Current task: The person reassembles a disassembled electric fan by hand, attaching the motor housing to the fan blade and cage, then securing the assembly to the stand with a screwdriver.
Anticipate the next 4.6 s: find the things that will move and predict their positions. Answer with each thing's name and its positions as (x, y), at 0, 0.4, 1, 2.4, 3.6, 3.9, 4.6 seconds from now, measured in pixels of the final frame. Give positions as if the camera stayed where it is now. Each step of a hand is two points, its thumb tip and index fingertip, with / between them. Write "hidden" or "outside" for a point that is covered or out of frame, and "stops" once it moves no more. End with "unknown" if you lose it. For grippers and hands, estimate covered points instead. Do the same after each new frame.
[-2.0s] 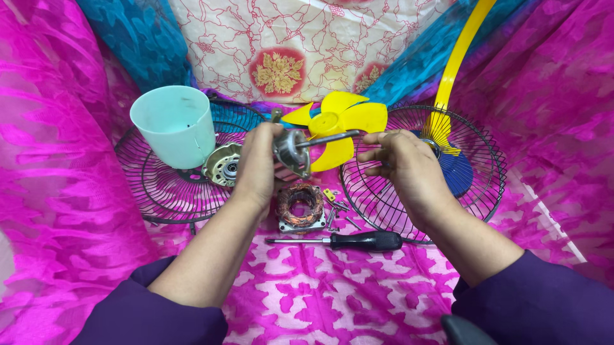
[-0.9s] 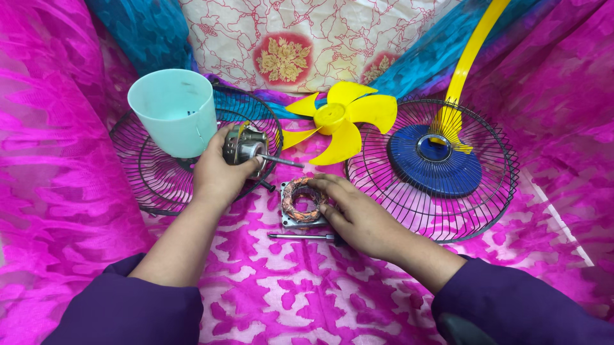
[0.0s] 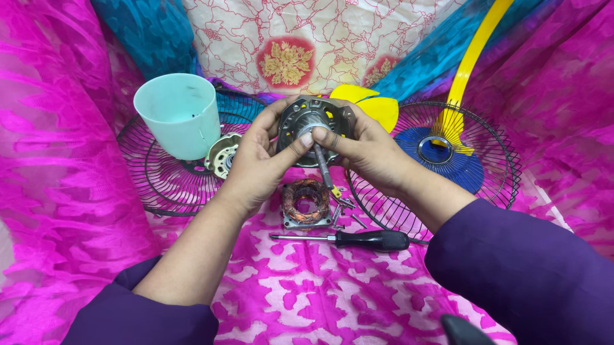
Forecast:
metal motor housing with rotor shaft: (313, 127) (318, 127) (320, 115) (317, 98) (339, 91) (342, 89) (352, 85)
left hand: (310, 137)/(298, 99) (318, 135)/(306, 96) (310, 110)/(310, 100) (328, 121)/(307, 79) (374, 120)/(342, 53) (380, 119)/(346, 49) (389, 119)/(354, 41)
right hand: (321, 131)/(315, 108) (331, 127)/(326, 105) (339, 111)/(324, 109) (342, 117)/(328, 142) (332, 129)/(363, 73) (334, 130)/(362, 74) (346, 131)/(337, 97)

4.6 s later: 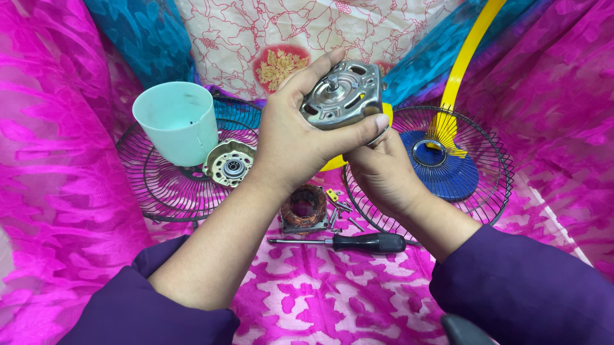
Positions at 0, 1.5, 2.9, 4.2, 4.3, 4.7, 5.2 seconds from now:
metal motor housing with rotor shaft: (342, 95) (277, 138) (232, 142) (245, 159) stops
black wire front fan cage with center ring: (429, 170) (429, 170) (429, 170) (452, 146) (451, 131) (428, 120) (335, 104)
yellow fan blade: (333, 162) (333, 162) (333, 162) (333, 162) (333, 162) (331, 86) (286, 72)
left hand: (377, 125)/(342, 53) (257, 111)/(272, 124) (251, 138)/(194, 140) (330, 177)/(308, 138) (347, 180)/(337, 136) (328, 132)/(308, 104) (232, 88)/(242, 87)
right hand: (337, 138)/(328, 106) (312, 133)/(306, 124) (398, 138)/(414, 149) (554, 139)/(541, 154) (547, 136)/(547, 146) (496, 155)/(510, 157) (412, 144)/(424, 154)

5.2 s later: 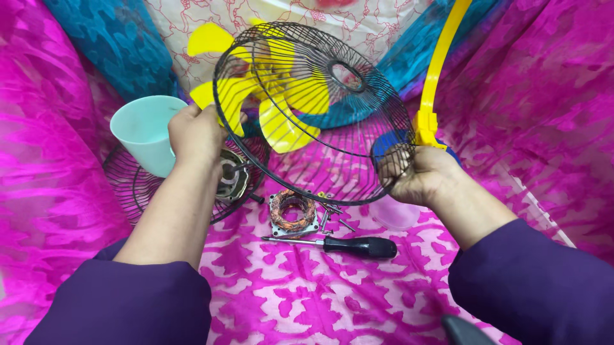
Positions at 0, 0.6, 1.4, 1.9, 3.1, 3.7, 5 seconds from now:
black wire front fan cage with center ring: (315, 113) (257, 131) (268, 143) (253, 146) stops
yellow fan blade: (265, 84) (247, 134) stops
fan stand with yellow arm and blue base: (426, 123) (426, 123) (429, 123) (422, 119) (390, 128) (385, 128) (400, 113)
black-handled screwdriver: (339, 245) (339, 245) (339, 245) (339, 245) (339, 245) (335, 240) (366, 205)
left hand: (216, 104)/(226, 101) (195, 110)/(185, 115) (294, 136)/(286, 112) (306, 76)/(270, 34) (299, 132)/(294, 115) (308, 135)/(292, 118) (306, 153)/(301, 133)
right hand: (399, 144)/(411, 154) (332, 135)/(308, 152) (426, 136)/(410, 146) (447, 140)/(441, 145) (348, 229)/(338, 214) (334, 256)/(335, 231) (364, 180)/(351, 210)

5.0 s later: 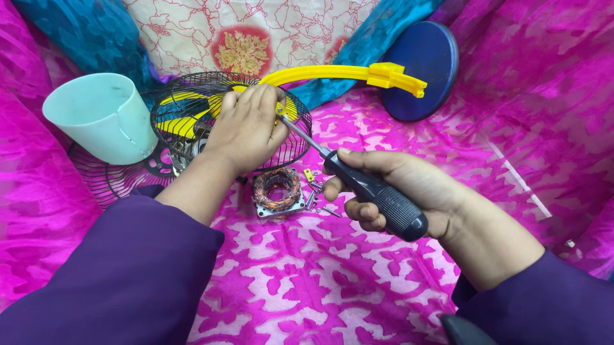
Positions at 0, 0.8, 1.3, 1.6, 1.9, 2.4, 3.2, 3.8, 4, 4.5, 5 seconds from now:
black-handled screwdriver: (353, 176) (349, 175) (351, 172) (341, 178) (356, 168) (343, 172) (343, 174) (356, 174) (355, 164) (355, 174) (330, 184)
left hand: (283, 123)/(276, 101) (282, 121)/(276, 103) (285, 123)/(279, 103) (284, 125)/(277, 105) (284, 126)/(278, 106) (283, 129)/(276, 111) (285, 132)/(278, 111) (279, 129)/(277, 108) (277, 129)/(281, 107) (288, 122)/(271, 102) (295, 145)/(283, 105)
right hand: (348, 150)/(334, 183) (348, 148)/(340, 179) (349, 158)/(341, 171) (340, 156)/(330, 170) (342, 148)/(337, 157) (333, 184)/(338, 164) (323, 176)/(312, 151) (359, 174)/(342, 161) (360, 153)/(322, 172) (351, 174)/(345, 167) (328, 217)/(320, 188)

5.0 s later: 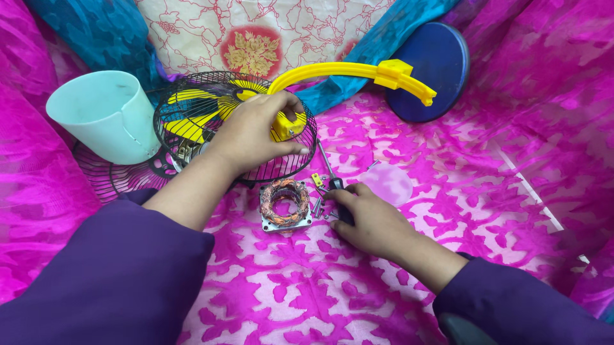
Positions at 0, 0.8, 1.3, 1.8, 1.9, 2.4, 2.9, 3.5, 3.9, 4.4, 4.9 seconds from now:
black-handled screwdriver: (339, 193) (375, 220) (375, 220) (352, 179) (352, 178) (348, 190) (346, 198) (342, 192) (341, 193) (338, 195) (341, 188)
left hand: (305, 152)/(294, 112) (293, 144)/(297, 117) (291, 148)/(293, 120) (282, 140)/(285, 123) (279, 143)/(281, 125) (275, 142)/(281, 120) (280, 135)/(281, 121) (278, 134)/(282, 118) (278, 134)/(282, 118) (277, 135)/(281, 117) (278, 128)/(282, 114)
right hand: (335, 225)/(329, 195) (297, 140)/(305, 143) (292, 147)/(304, 138) (350, 194)/(352, 164) (355, 188)/(354, 161) (351, 173)/(331, 182) (349, 177)/(327, 190) (345, 174)/(314, 180) (345, 174)/(312, 181) (342, 176)/(309, 185) (343, 172)/(311, 171)

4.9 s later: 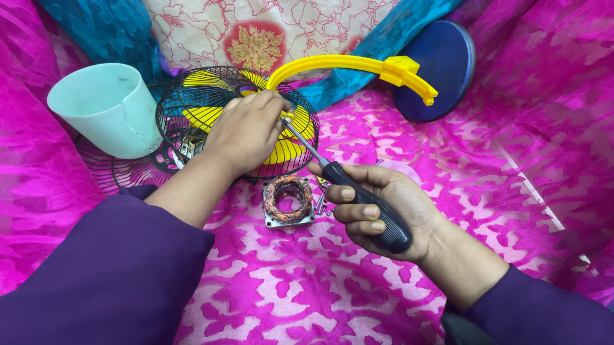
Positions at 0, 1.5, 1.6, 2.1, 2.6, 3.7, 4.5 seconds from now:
black-handled screwdriver: (348, 186) (359, 184) (359, 183) (356, 174) (361, 171) (357, 184) (343, 178)
left hand: (281, 123)/(286, 109) (285, 117)/(290, 108) (284, 117)/(286, 110) (284, 134)/(284, 110) (279, 118)/(261, 78) (291, 132)/(280, 105) (290, 136)/(281, 108)
right hand: (349, 169)/(315, 167) (363, 166)/(330, 170) (362, 167)/(334, 168) (358, 156)/(350, 167) (362, 154)/(358, 169) (364, 166)/(343, 177) (341, 198)/(332, 169)

